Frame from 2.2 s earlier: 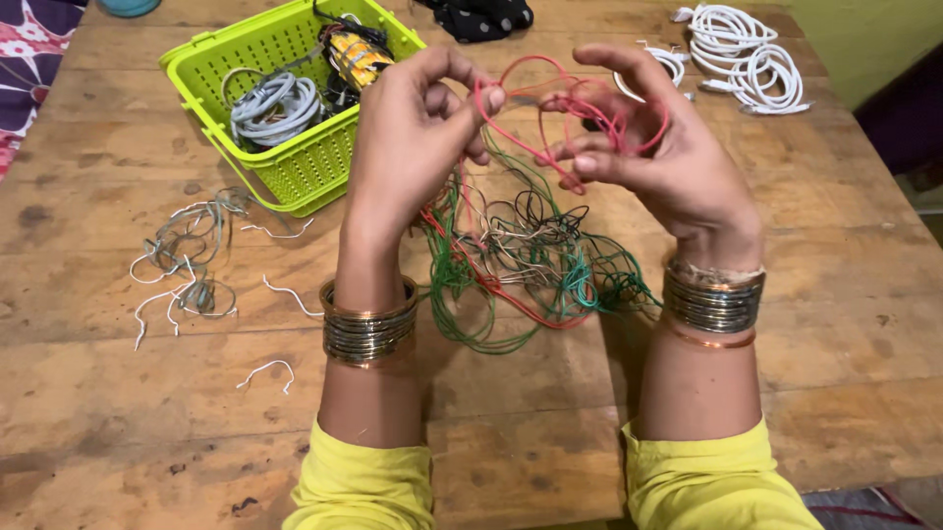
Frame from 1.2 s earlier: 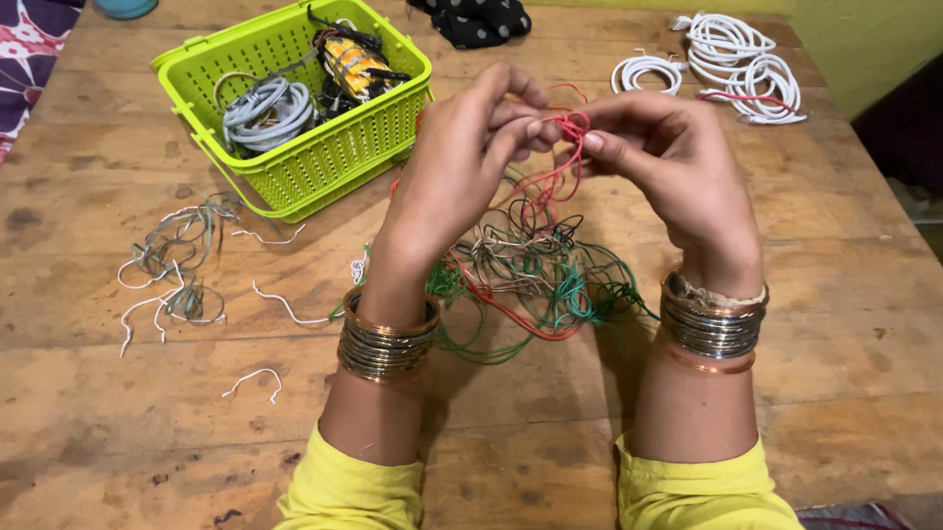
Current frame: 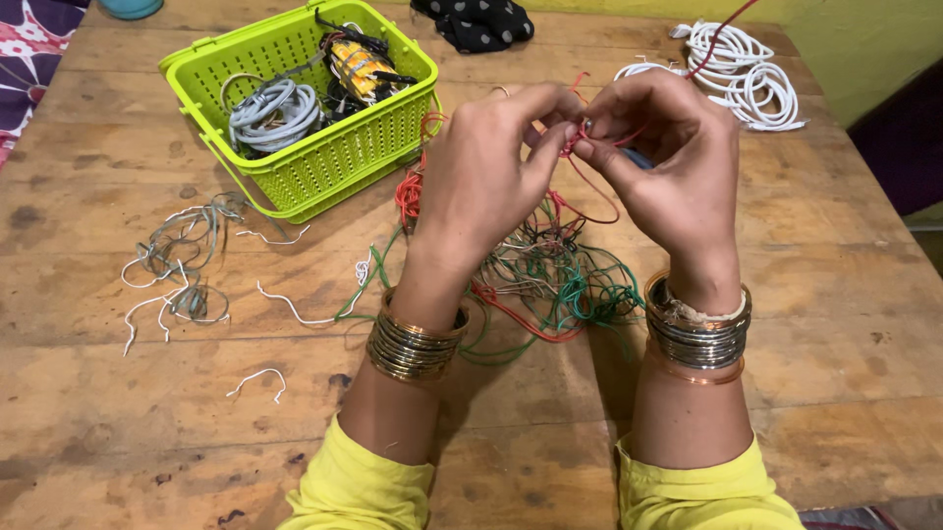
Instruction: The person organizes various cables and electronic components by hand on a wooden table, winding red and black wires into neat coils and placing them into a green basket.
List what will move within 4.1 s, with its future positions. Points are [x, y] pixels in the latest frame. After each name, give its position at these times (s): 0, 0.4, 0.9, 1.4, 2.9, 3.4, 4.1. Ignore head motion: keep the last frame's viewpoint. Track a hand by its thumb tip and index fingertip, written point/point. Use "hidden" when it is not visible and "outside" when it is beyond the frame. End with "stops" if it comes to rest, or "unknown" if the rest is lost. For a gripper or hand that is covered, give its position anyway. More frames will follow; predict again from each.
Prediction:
thin red wire: [572, 143] [552, 149] [564, 136] [560, 134] [566, 148] [562, 124] [547, 134]
left hand: [571, 127]/[574, 110] [566, 150]/[550, 127] [548, 119]/[537, 113] [546, 132]/[548, 114] [572, 174]/[570, 140] [560, 134]/[570, 123] [546, 103]/[553, 98]
right hand: [577, 145]/[598, 111] [570, 143]/[572, 107] [573, 140]/[600, 102] [580, 114]/[589, 116] [656, 90]/[667, 57] [601, 111]/[602, 116] [581, 124]/[575, 121]

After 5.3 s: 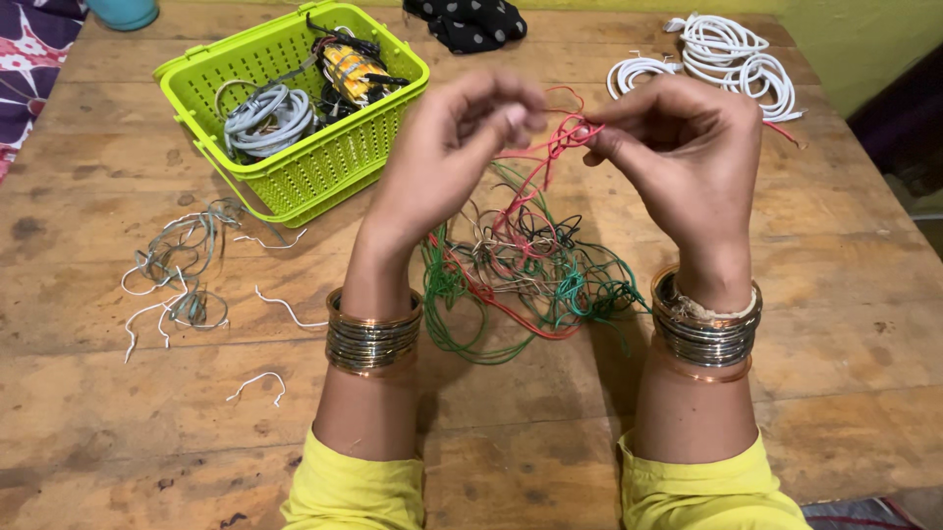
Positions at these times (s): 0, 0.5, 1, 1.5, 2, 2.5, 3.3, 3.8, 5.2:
thin red wire: [572, 134] [561, 132] [549, 136] [562, 128] [567, 140] [570, 144] [559, 159] [551, 137] [575, 118]
left hand: [526, 111]/[539, 89] [542, 138]/[550, 127] [541, 139]/[529, 122] [535, 110]/[532, 98] [543, 96]/[541, 115] [540, 101]/[538, 151] [464, 62]/[499, 79] [540, 139]/[541, 101] [560, 113]/[554, 111]
right hand: [596, 125]/[600, 117] [583, 128]/[597, 134] [548, 131]/[548, 105] [570, 128]/[588, 128] [579, 144]/[584, 133] [590, 135]/[592, 126] [589, 135]/[590, 131] [597, 137]/[605, 103] [596, 124]/[593, 105]

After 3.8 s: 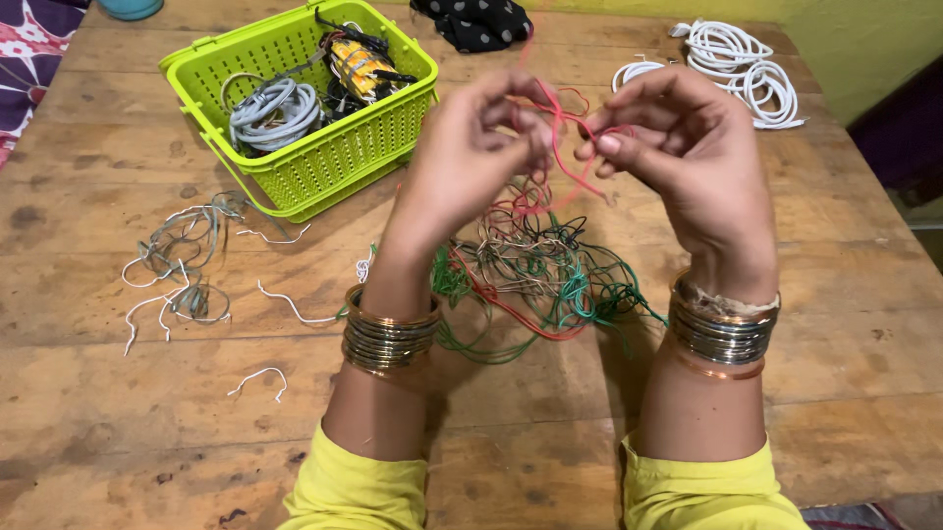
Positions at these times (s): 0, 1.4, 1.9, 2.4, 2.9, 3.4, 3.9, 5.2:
thin red wire: [560, 132] [585, 114] [583, 131] [598, 116] [591, 121] [574, 137] [542, 151] [477, 110]
left hand: [549, 134]/[550, 96] [571, 108]/[564, 107] [580, 108]/[571, 139] [567, 91]/[576, 141] [483, 35]/[534, 33] [516, 163]/[512, 164] [531, 135]/[540, 118] [468, 82]/[449, 57]
right hand: [607, 134]/[616, 100] [607, 120]/[604, 101] [605, 116]/[597, 113] [625, 110]/[615, 112] [643, 107]/[632, 109] [786, 69]/[792, 56] [623, 119]/[623, 112] [709, 114]/[681, 123]

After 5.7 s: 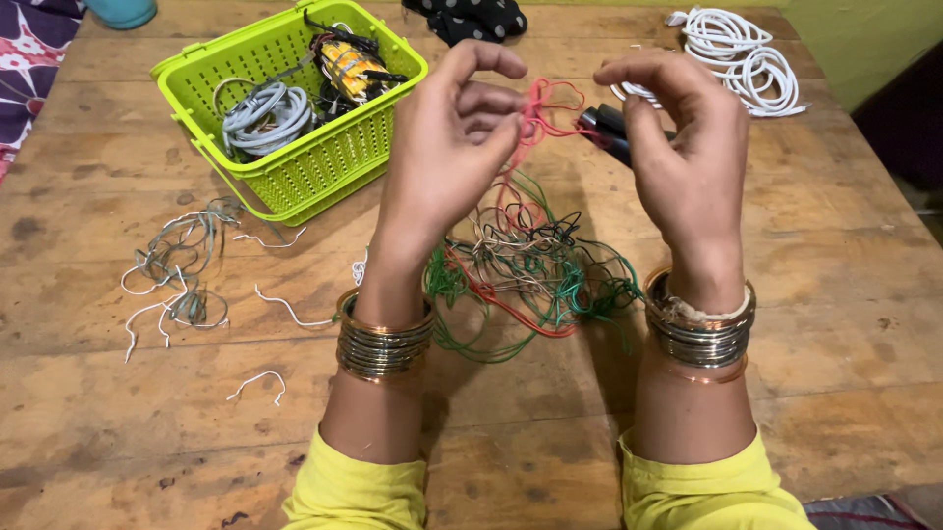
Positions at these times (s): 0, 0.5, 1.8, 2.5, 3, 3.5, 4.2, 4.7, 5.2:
thin red wire: [536, 115] [555, 143] [563, 111] [575, 137] [570, 135] [638, 137] [566, 128] [550, 130] [554, 140]
left hand: [521, 113]/[516, 70] [543, 138]/[545, 113] [547, 119]/[541, 114] [562, 142]/[552, 130] [564, 123]/[558, 108] [549, 123]/[550, 115] [497, 99]/[496, 105] [525, 113]/[550, 104] [544, 114]/[549, 106]
right hand: [632, 103]/[603, 77] [619, 74]/[625, 81] [562, 126]/[582, 80] [604, 100]/[604, 107] [582, 145]/[585, 140] [803, 42]/[769, 77] [766, 95]/[784, 33] [592, 116]/[582, 90] [578, 119]/[575, 109]

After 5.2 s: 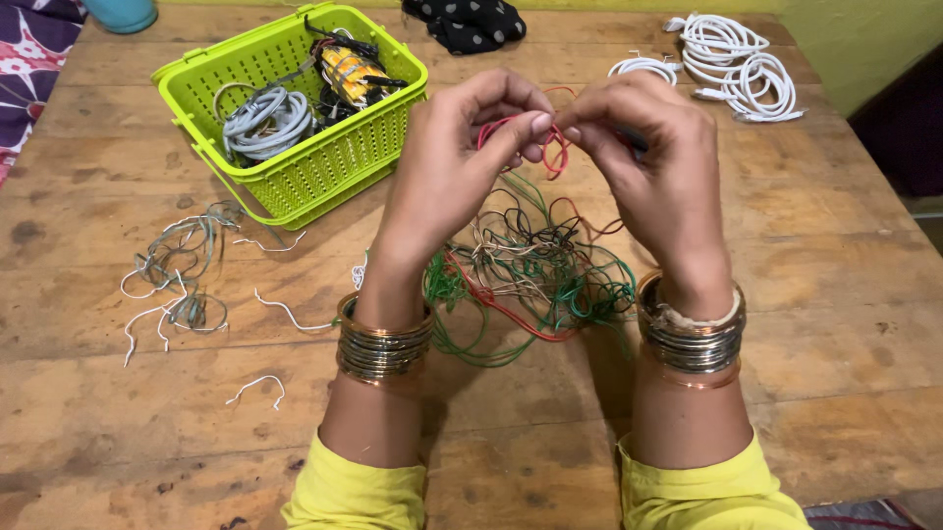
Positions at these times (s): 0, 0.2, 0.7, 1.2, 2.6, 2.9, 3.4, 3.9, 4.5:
thin red wire: [551, 144] [553, 144] [547, 150] [521, 157] [494, 149] [511, 150] [423, 94] [526, 142] [554, 156]
left hand: [541, 118]/[546, 111] [545, 109]/[546, 107] [541, 97]/[539, 100] [485, 80]/[470, 84] [465, 65]/[460, 70] [479, 57]/[471, 57] [392, 38]/outside [521, 85]/[546, 35] [530, 121]/[565, 43]
right hand: [575, 124]/[572, 114] [572, 110]/[572, 100] [558, 144]/[564, 128] [650, 110]/[629, 115] [628, 150]/[617, 109] [527, 199]/[561, 185] [583, 172]/[575, 149] [530, 144]/[548, 114] [549, 167]/[591, 150]

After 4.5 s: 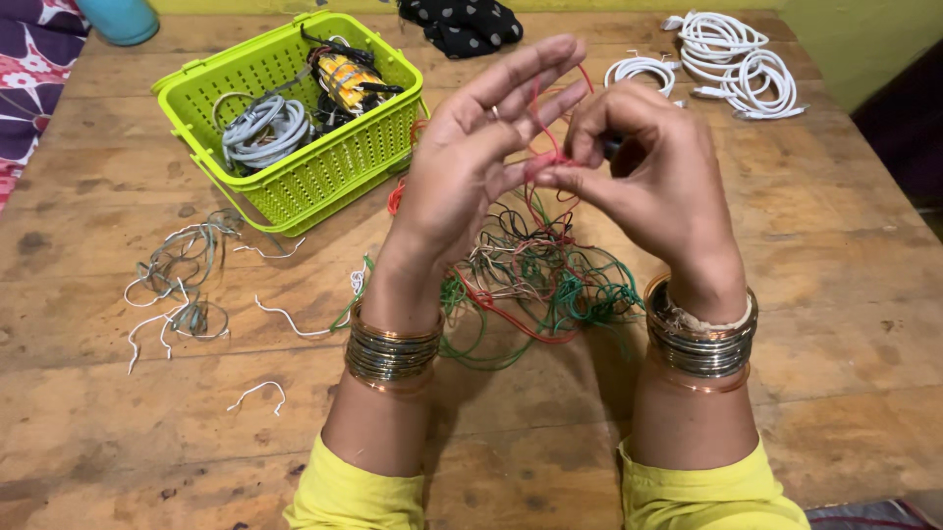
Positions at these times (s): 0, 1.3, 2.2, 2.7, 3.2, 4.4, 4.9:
thin red wire: [548, 159] [571, 101] [544, 85] [584, 215] [570, 155] [570, 115] [609, 126]
left hand: [522, 125]/[557, 47] [426, 110]/[402, 97] [432, 54]/[422, 48] [424, 176]/[405, 95] [545, 168]/[558, 153] [480, 66]/[495, 72] [529, 148]/[538, 144]
right hand: [544, 170]/[585, 153] [690, 71]/[713, 82] [734, 91]/[729, 189] [623, 116]/[599, 49] [608, 146]/[614, 203] [610, 137]/[573, 141] [631, 121]/[588, 53]

